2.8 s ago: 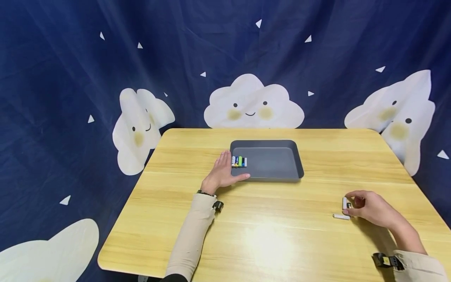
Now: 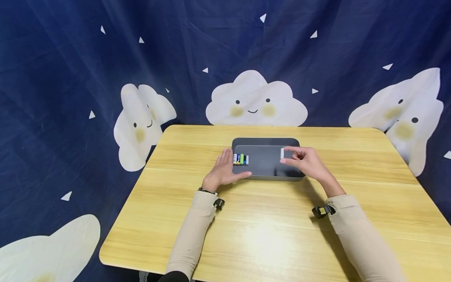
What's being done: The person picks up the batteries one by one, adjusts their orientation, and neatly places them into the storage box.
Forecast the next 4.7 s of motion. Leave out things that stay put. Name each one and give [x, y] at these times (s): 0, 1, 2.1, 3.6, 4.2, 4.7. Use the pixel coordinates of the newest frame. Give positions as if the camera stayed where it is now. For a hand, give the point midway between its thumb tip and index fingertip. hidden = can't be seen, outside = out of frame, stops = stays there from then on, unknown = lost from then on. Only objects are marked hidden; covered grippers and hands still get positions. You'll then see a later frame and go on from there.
white battery: [283, 154] [256, 156] [251, 160] stops
right hand: [282, 156] [254, 157] [250, 161] [266, 151] [314, 159] [344, 181]

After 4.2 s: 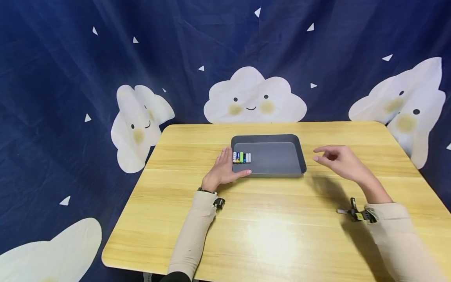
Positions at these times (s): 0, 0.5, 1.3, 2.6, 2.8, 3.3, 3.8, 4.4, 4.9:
dark green battery: [353, 204] [353, 204] [353, 204] [354, 198] [352, 192] [337, 175] [316, 164] [291, 157] [270, 155]
right hand: [314, 156] [345, 177] [355, 205] [354, 201] [352, 195] [338, 178] [316, 166] [290, 158] [269, 157]

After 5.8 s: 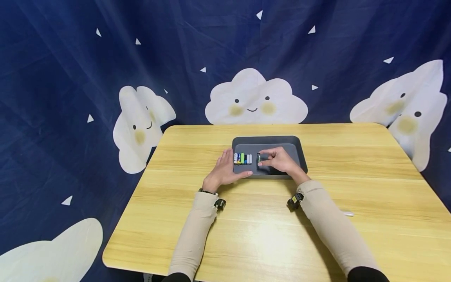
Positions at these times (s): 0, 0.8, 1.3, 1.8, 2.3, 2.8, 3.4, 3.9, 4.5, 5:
right hand: [257, 159] [253, 161] [252, 161] [252, 160] [255, 157] [273, 155] [323, 174] [344, 204] [347, 218] [340, 208]

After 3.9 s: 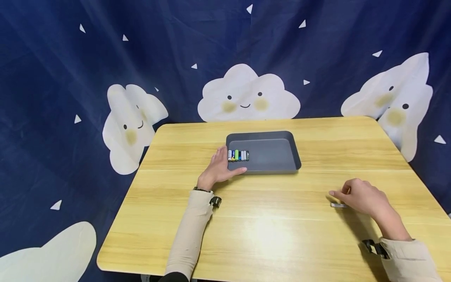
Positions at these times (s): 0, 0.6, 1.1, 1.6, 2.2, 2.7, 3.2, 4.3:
white battery: [338, 205] hidden hidden hidden hidden [317, 181] [304, 166] [275, 150]
right hand: [336, 197] [340, 210] [333, 201] [328, 196] [329, 202] [315, 185] [302, 168] [274, 153]

